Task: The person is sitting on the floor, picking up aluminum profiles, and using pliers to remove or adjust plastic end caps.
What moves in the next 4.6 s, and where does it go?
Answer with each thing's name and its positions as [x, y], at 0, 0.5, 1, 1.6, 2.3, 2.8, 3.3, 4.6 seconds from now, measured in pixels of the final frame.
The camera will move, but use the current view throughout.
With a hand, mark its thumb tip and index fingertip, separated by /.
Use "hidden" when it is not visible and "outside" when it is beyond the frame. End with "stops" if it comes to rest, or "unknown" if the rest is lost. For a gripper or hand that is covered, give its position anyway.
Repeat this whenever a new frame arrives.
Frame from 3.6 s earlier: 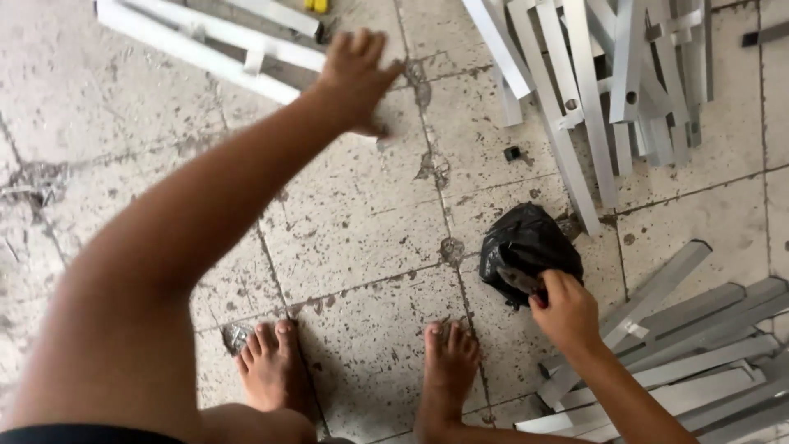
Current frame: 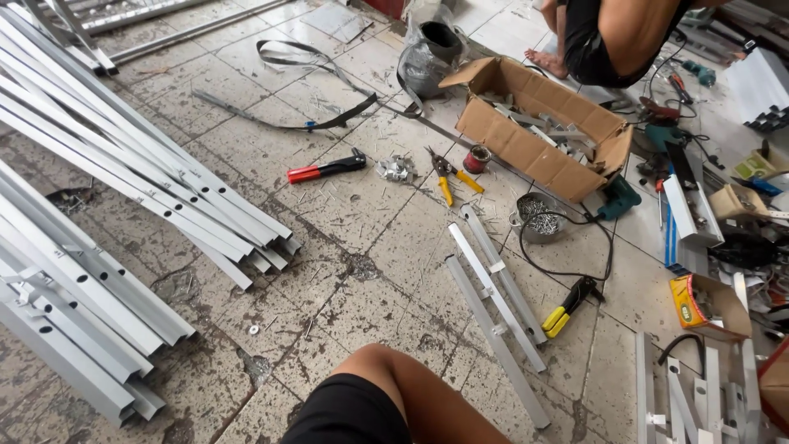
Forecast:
square aluminum profile with bracket: hidden hidden hidden [652, 443] [593, 432] [591, 436] [609, 418] [502, 368]
black plastic end cap: hidden hidden hidden outside hidden hidden [631, 418] hidden

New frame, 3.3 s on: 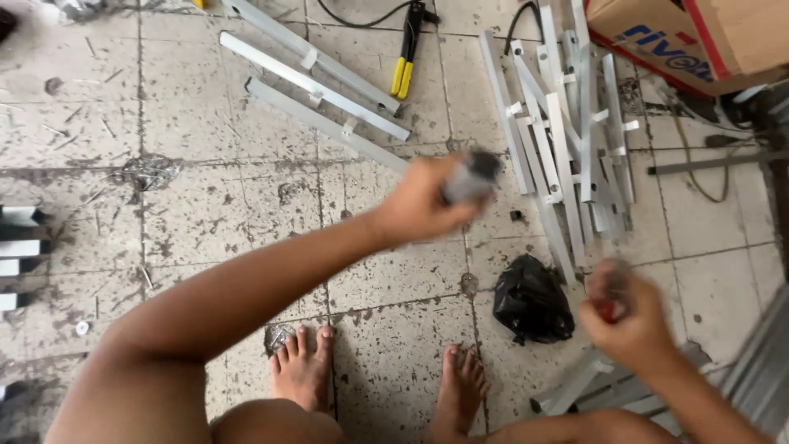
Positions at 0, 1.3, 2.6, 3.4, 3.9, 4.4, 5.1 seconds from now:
red-handled pliers: [610, 294] [656, 251] [631, 271] [755, 242] [622, 251] [728, 293] [529, 319]
square aluminum profile with bracket: [460, 185] [360, 190] [426, 232] [414, 231] [426, 243] [501, 231] [348, 91]
black plastic end cap: hidden [613, 249] [534, 227] [514, 227] [529, 248] [595, 235] hidden
left hand: [480, 193]/[478, 201] [465, 221]/[466, 197] [512, 257]/[510, 230] [502, 262]/[490, 231] [512, 277]/[509, 248] [533, 251]/[529, 241] [502, 186]/[527, 175]
right hand: [587, 307]/[591, 289] [610, 251]/[631, 247] [521, 250]/[566, 229] [671, 246]/[674, 243] [611, 286]/[604, 268] [655, 281]/[676, 273] [535, 329]/[543, 317]

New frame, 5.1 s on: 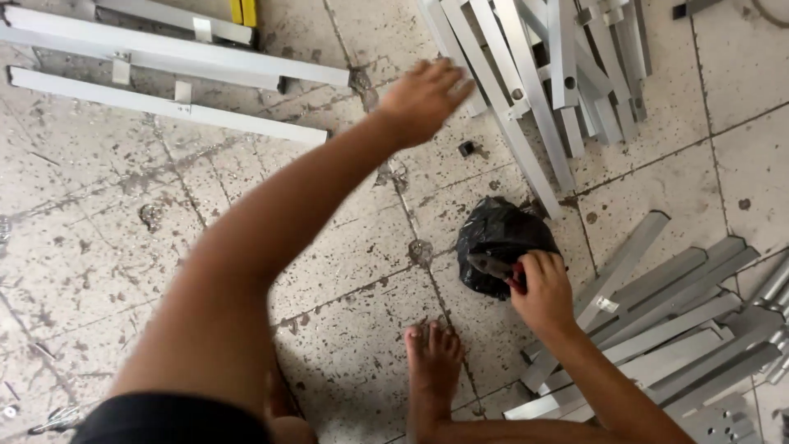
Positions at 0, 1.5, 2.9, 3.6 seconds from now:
red-handled pliers: [505, 271] outside outside [379, 397]
square aluminum profile with bracket: hidden outside [173, 392] [87, 413]
left hand: [435, 113]/[468, 86] outside outside/[288, 405] outside/[198, 423]
right hand: [515, 281]/[521, 268] outside outside outside

